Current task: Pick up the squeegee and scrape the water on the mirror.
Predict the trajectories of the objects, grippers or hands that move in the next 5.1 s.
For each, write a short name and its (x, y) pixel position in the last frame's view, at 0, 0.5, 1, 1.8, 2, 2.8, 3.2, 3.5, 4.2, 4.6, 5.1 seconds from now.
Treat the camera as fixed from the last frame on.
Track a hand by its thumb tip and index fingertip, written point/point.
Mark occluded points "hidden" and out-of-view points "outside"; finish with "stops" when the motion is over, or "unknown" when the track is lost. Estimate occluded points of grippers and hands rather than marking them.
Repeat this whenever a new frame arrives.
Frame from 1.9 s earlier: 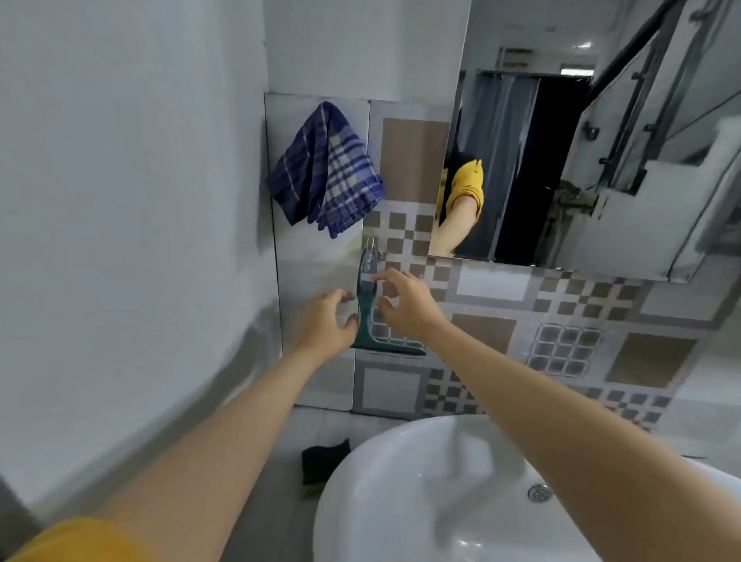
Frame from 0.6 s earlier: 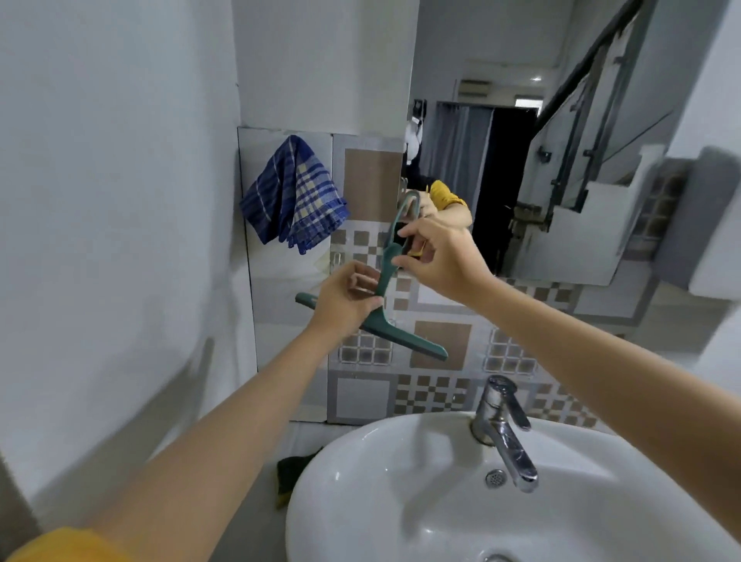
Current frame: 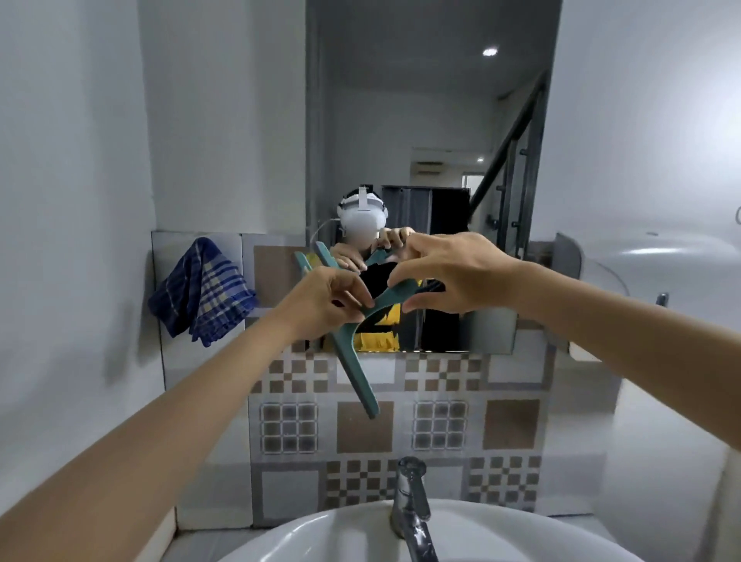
teal squeegee: (368, 312) (399, 99) (336, 19) (392, 42) (418, 46) (499, 55) (511, 58) (546, 58) (506, 95) (403, 105) (342, 118)
left hand: (364, 317)/(373, 304) (316, 199)/(312, 161) (313, 225)/(310, 164) (308, 236)/(308, 168) (305, 237)/(308, 169) (299, 237)/(309, 170) (300, 238)/(312, 171) (301, 239)/(312, 173) (296, 236)/(314, 171) (308, 236)/(305, 172) (308, 232)/(303, 171)
right hand: (406, 306)/(392, 282) (440, 106)/(442, 78) (364, 16)/outside (424, 48)/(427, 27) (450, 52)/(452, 34) (529, 65)/(535, 51) (541, 67)/(548, 55) (574, 69)/(582, 63) (500, 111)/(504, 116) (398, 123)/(402, 130) (340, 144)/(350, 145)

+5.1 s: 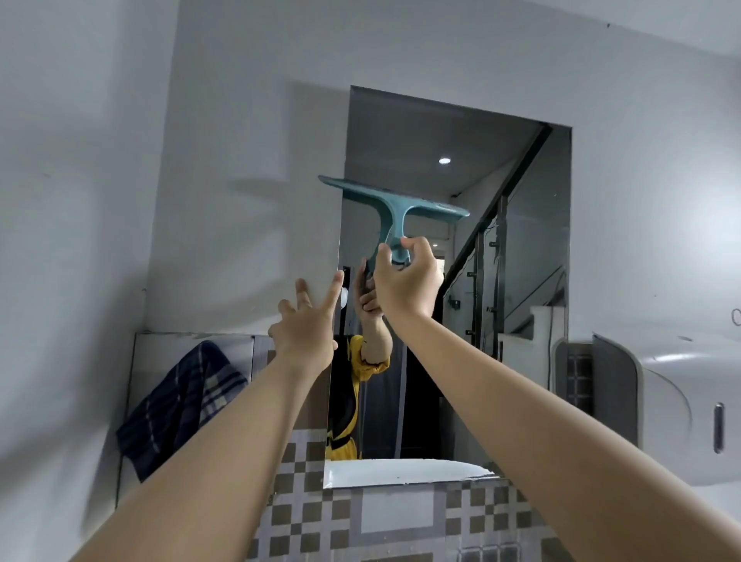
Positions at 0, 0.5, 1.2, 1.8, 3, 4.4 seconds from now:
teal squeegee: (397, 218) (418, 233) (488, 249) (556, 272) (409, 298) (511, 335)
left hand: (333, 334)/(338, 267) (346, 370)/(340, 297) (334, 370)/(334, 304) (358, 368)/(337, 300) (336, 402)/(332, 329) (330, 430)/(328, 362)
right hand: (392, 243)/(399, 244) (435, 264)/(442, 249) (517, 277)/(515, 259) (575, 308)/(577, 297) (393, 316)/(404, 321) (540, 374)/(542, 354)

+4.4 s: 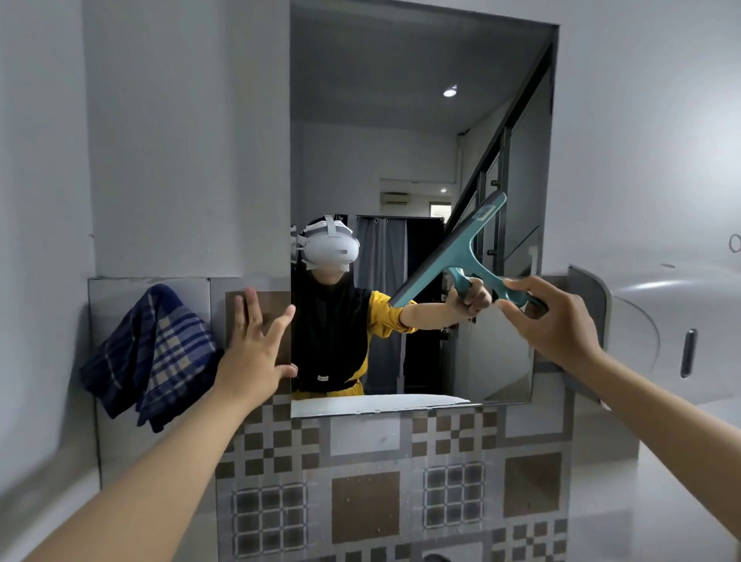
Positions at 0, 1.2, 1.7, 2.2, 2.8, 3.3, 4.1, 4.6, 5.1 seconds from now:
teal squeegee: (474, 268) (474, 329) (352, 321) (327, 338) (374, 340) (448, 349) (506, 368) (493, 393) (466, 406)
left hand: (295, 367)/(289, 302) (296, 364)/(288, 301) (297, 374)/(289, 308) (298, 409)/(287, 343) (295, 414)/(290, 360) (324, 416)/(322, 362) (294, 412)/(287, 362) stops
right hand: (501, 305)/(505, 285) (456, 349)/(468, 356) (329, 338)/(344, 346) (312, 378)/(328, 378) (383, 383)/(398, 371) (472, 390)/(483, 372) (517, 415)/(530, 409) (488, 431)/(498, 437) (454, 428)/(460, 439)

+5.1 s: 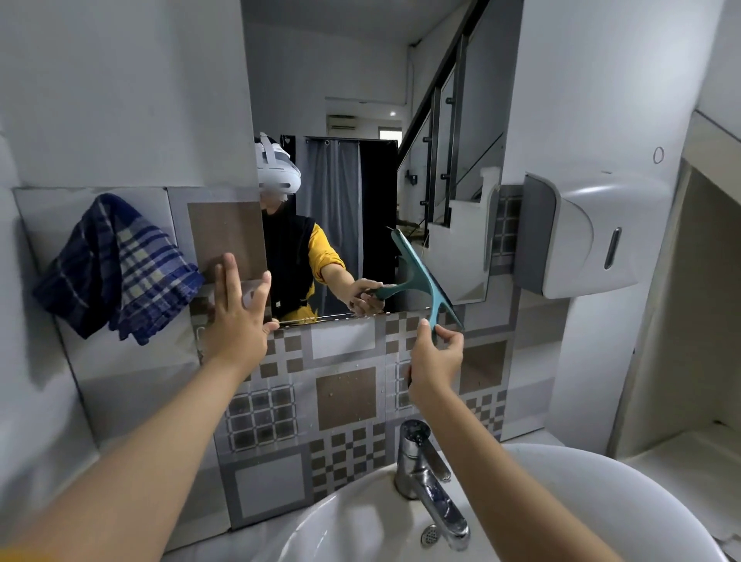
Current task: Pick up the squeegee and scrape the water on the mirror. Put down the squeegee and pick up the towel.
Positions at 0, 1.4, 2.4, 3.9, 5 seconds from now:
teal squeegee: (437, 301) (349, 333) (337, 397) (230, 414) (240, 430)
blue plaid towel: (118, 269) (118, 269) (118, 269) (118, 269) (143, 276)
left hand: (271, 325)/(264, 277) (239, 346)/(242, 277) (336, 391)/(338, 364) (211, 419)/(197, 391) (100, 236)/(111, 224)
right hand: (426, 320)/(431, 329) (322, 374)/(332, 377) (358, 450)/(361, 424) (196, 360)/(212, 319) (112, 225)/(130, 203)

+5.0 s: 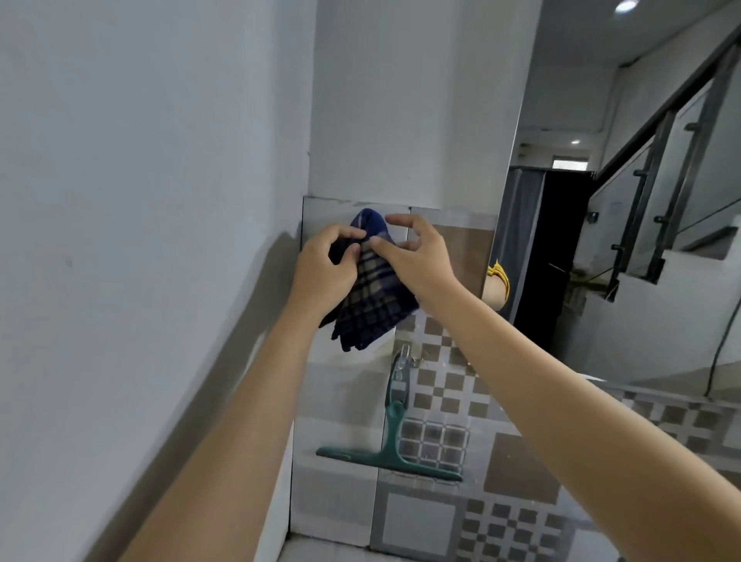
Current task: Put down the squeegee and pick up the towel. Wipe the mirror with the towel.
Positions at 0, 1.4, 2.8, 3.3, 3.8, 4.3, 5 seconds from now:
blue plaid towel: (370, 284) (679, 388) outside outside outside outside outside
left hand: (358, 246)/(368, 236) (708, 423)/(707, 378) outside outside (650, 89)/(613, 45) (582, 183)/(554, 45) (549, 199)/(545, 57)
right hand: (370, 237)/(385, 219) (722, 333)/(683, 260) outside outside outside outside outside

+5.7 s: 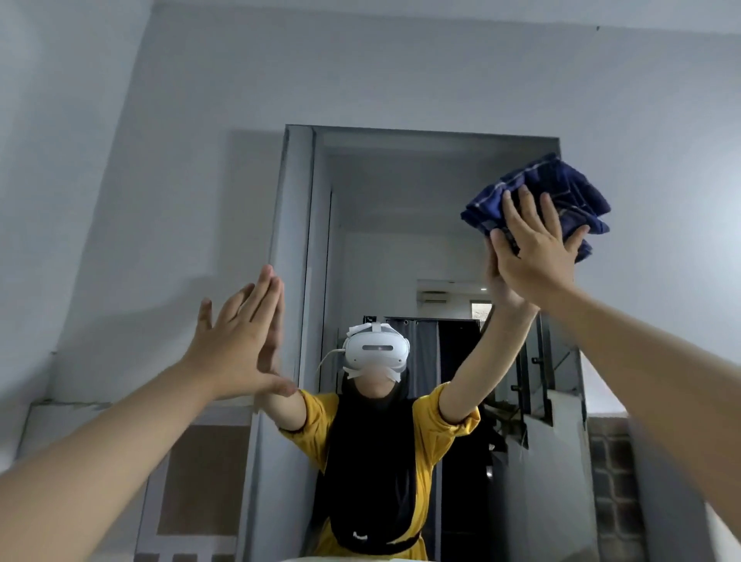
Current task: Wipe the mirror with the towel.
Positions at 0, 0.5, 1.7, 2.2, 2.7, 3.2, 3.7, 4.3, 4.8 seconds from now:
blue plaid towel: (537, 206) (479, 258) (436, 251) (536, 310) (387, 309) (307, 326) (473, 333) (468, 380) (286, 345)
left hand: (307, 392)/(274, 271) (285, 374)/(257, 265) (252, 446)/(241, 320) (255, 443)/(241, 319) (253, 494)/(233, 377) (249, 503)/(232, 390) (249, 507)/(233, 390) (250, 506)/(233, 395) (243, 520)/(232, 415)
right hand: (496, 227)/(504, 189) (439, 249)/(457, 225) (399, 280)/(409, 243) (489, 304)/(517, 274) (339, 322)/(360, 282) (278, 373)/(270, 329) (439, 372)/(446, 328) (420, 394)/(440, 352) (242, 378)/(251, 332)

